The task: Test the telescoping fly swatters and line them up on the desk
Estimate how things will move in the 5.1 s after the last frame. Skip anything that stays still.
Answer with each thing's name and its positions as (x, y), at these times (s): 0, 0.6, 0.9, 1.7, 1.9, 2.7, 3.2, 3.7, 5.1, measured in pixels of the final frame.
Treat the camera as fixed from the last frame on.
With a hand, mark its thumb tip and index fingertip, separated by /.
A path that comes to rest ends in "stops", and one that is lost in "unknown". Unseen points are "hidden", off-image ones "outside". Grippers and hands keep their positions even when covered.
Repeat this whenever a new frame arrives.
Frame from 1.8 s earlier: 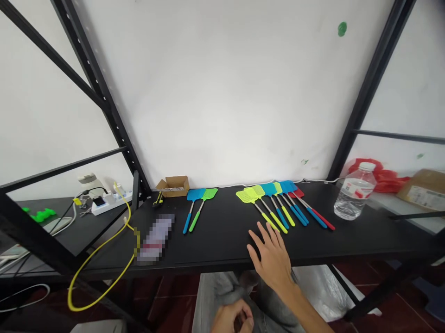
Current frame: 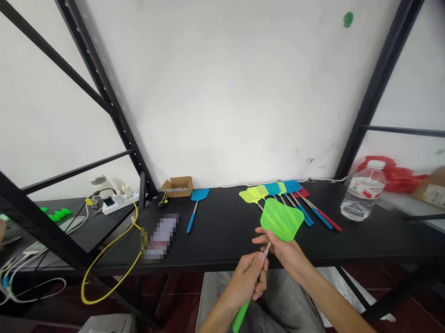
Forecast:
green fly swatter: (267, 250) (270, 214) (277, 237) (274, 234) (275, 236) (275, 235) (278, 237) (279, 237) (260, 236)
left hand: (262, 252)/(266, 271) (242, 253)/(238, 266) (255, 256)/(252, 269) (254, 256)/(251, 271) (254, 257)/(252, 271) (253, 257)/(252, 272) (256, 259)/(254, 274) (256, 257)/(253, 275) (253, 249)/(257, 255)
right hand: (269, 229)/(259, 229) (325, 198)/(313, 196) (304, 201)/(289, 198) (303, 205)/(298, 197) (307, 203)/(301, 196) (306, 204)/(302, 197) (309, 204)/(303, 198) (311, 204)/(304, 200) (285, 215)/(280, 219)

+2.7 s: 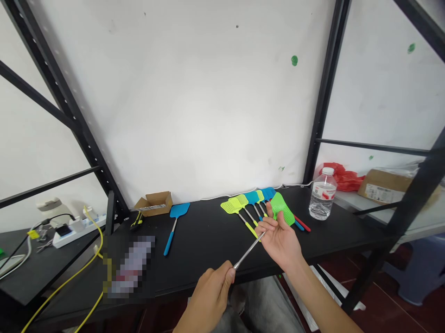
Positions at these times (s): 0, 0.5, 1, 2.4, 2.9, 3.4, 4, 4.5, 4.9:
green fly swatter: (253, 246) (257, 247) (257, 247) (240, 248) (230, 250) (230, 258) (226, 263) (232, 260) (244, 254)
left hand: (233, 273)/(234, 289) (236, 274)/(236, 291) (236, 272)/(235, 293) (233, 264)/(237, 269) (227, 261)/(225, 276) (228, 266)/(225, 282) (224, 268)/(225, 276) (233, 264)/(237, 271) (241, 265)/(242, 285)
right hand: (278, 212)/(274, 205) (280, 212)/(274, 206) (281, 211)/(276, 209) (260, 224)/(257, 229) (248, 236)/(250, 253) (269, 223)/(258, 216) (254, 236)/(250, 241) (240, 254)/(231, 253) (248, 236)/(245, 242)

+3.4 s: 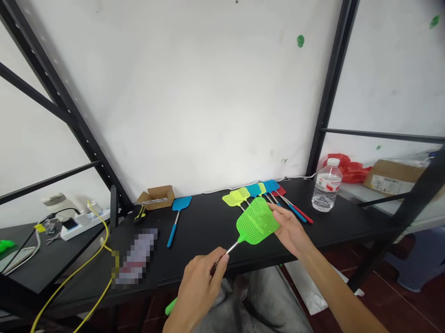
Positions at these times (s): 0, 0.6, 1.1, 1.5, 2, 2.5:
green fly swatter: (230, 250) (226, 255) (233, 252) (244, 245) (249, 231) (267, 232)
left hand: (228, 258)/(226, 273) (225, 260)/(226, 267) (234, 255)/(238, 262) (241, 256)/(243, 276) (246, 255)/(249, 265) (264, 266)/(271, 287)
right hand: (270, 215)/(259, 209) (255, 228)/(250, 233) (241, 246)/(231, 245) (249, 228)/(246, 234) (252, 224)/(243, 230) (269, 210)/(267, 219)

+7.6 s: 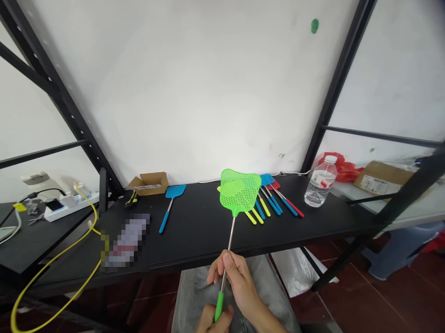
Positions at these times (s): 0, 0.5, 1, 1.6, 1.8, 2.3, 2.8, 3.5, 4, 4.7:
green fly swatter: (231, 238) (226, 249) (221, 260) (207, 232) (213, 206) (224, 202) stops
blue fly swatter: (170, 205) (170, 205) (170, 205) (170, 205) (170, 205) (170, 205) (194, 211) (236, 234) (242, 235) (255, 221)
right hand: (227, 252)/(221, 275) (254, 208)/(237, 200) (230, 212)/(229, 200) (224, 268)/(213, 267) unknown

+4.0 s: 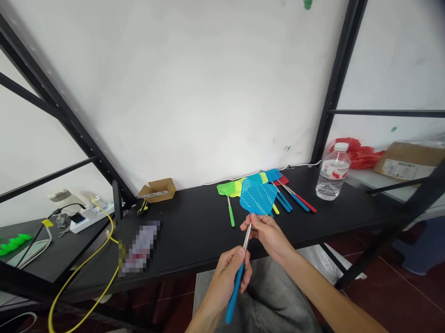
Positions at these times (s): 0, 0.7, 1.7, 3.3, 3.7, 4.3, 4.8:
blue fly swatter: (247, 238) (259, 222) (278, 227) (272, 228) (292, 227) (277, 237) (262, 205)
left hand: (243, 246)/(249, 265) (249, 256)/(250, 266) (269, 271)/(274, 295) unknown
right hand: (250, 214)/(246, 224) (266, 204)/(253, 209) (284, 192)/(279, 203) (282, 191)/(279, 199) (311, 180)/(307, 188) (293, 195)/(289, 217) (260, 221)/(255, 248)

